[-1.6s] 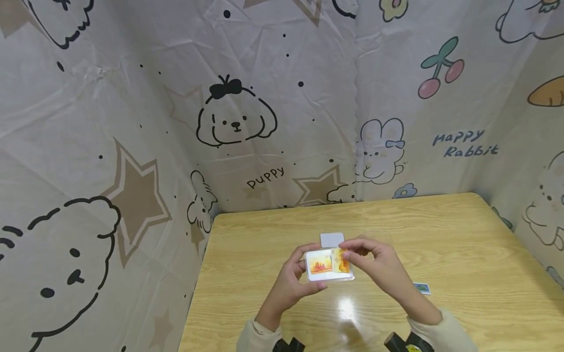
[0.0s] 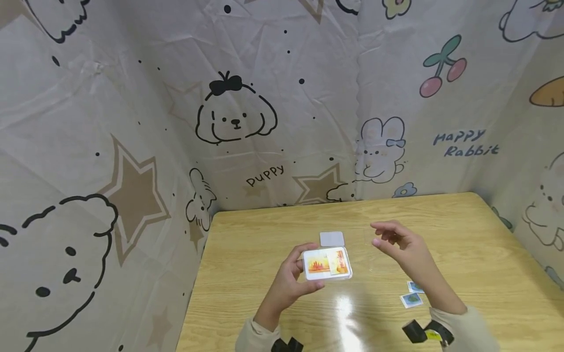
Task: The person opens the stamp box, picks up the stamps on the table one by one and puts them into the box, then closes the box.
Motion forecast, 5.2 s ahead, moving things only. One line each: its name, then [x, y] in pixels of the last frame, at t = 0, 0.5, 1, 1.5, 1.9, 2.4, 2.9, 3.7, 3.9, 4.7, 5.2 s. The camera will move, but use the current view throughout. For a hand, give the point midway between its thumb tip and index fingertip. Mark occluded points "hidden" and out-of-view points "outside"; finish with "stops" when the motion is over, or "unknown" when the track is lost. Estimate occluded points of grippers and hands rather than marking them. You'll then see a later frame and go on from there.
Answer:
white stamp box base: [327, 263] [326, 262] [324, 262] [321, 262] [320, 261] [316, 260] [317, 261] [319, 261] stops
orange and yellow stamp: [338, 261] [337, 260] [336, 260] [332, 260] [330, 259] [326, 257] [327, 258] [330, 259] [329, 259] [330, 261] [333, 262]
clear plastic box lid: hidden [379, 261] [379, 261] [379, 261] [379, 261] [380, 261] [379, 263] [371, 253] [370, 251] [368, 238] [355, 245]
right hand: [370, 231] [378, 231] [381, 244] [382, 251] [381, 257] [380, 261] [379, 264] [374, 252] [372, 249] [370, 238] [356, 243]

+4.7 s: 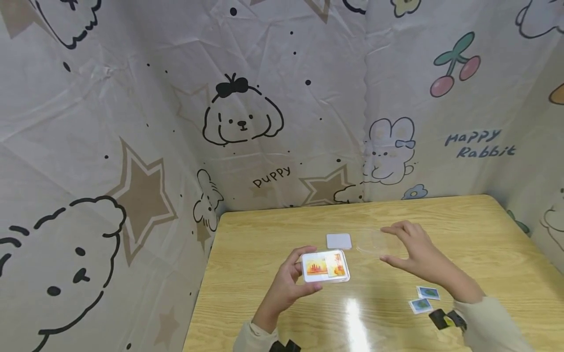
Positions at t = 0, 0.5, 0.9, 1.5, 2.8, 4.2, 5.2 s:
clear plastic box lid: [375, 242] [361, 249] [346, 261] [333, 268] stops
right hand: [377, 241] [362, 247] [347, 255] [334, 264] [330, 268] [331, 266] [336, 263]

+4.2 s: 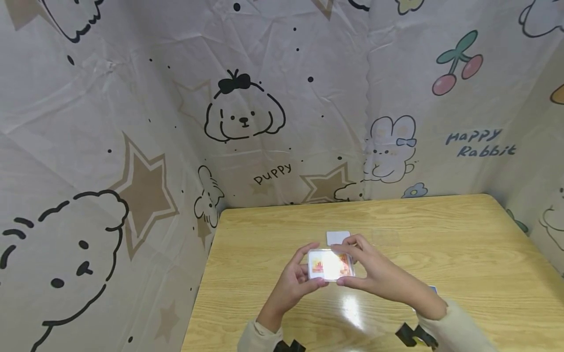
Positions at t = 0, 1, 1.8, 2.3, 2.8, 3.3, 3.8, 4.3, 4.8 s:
left hand: [320, 258] [314, 249] [312, 249] [315, 251] [317, 260] [318, 261] [323, 264] [327, 265] [330, 266]
right hand: [332, 263] [337, 259] [341, 259] [341, 260] [344, 260] [345, 263] [344, 263] [346, 264] [350, 266]

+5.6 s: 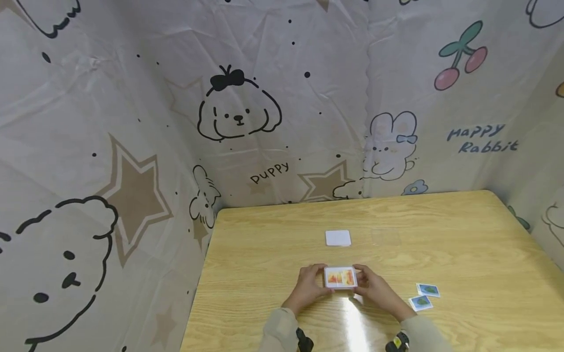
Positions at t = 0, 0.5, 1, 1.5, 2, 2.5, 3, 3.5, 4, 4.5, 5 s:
left hand: [329, 274] [330, 276] [329, 274] [328, 274] [327, 274] [323, 271] [318, 259] [317, 243] [323, 238] [325, 237] [328, 238]
right hand: [350, 274] [350, 277] [350, 276] [352, 276] [351, 276] [355, 270] [357, 260] [355, 248] [351, 243] [347, 240] [346, 240]

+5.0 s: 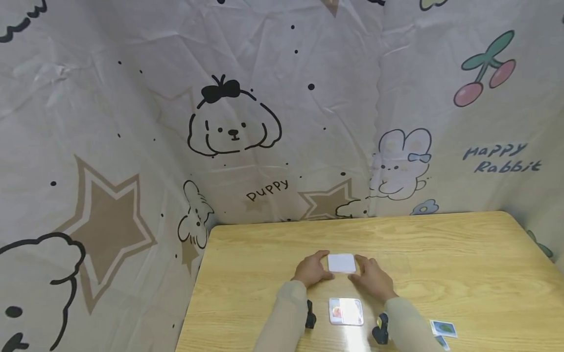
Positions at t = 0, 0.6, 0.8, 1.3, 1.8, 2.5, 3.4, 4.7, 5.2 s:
white stamp box base: [342, 263] [341, 266] [342, 267] [341, 267] [342, 270] [344, 275] [349, 279] [350, 293] [354, 300]
left hand: [330, 260] [330, 264] [330, 264] [330, 263] [332, 266] [332, 269] [333, 270] [332, 282] [334, 284]
right hand: [350, 263] [350, 265] [349, 265] [350, 267] [351, 268] [352, 272] [359, 274] [365, 281] [370, 285]

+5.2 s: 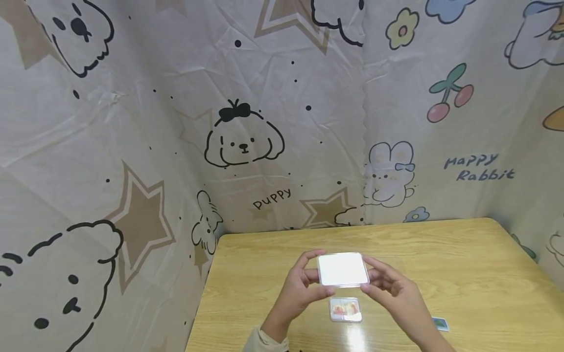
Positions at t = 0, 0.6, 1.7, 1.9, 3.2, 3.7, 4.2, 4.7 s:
white stamp box base: [343, 270] [342, 272] [336, 274] [332, 268] [331, 271] stops
left hand: [329, 266] [326, 267] [320, 269] stops
right hand: [359, 267] [390, 277] [421, 320] [423, 324] [422, 331] stops

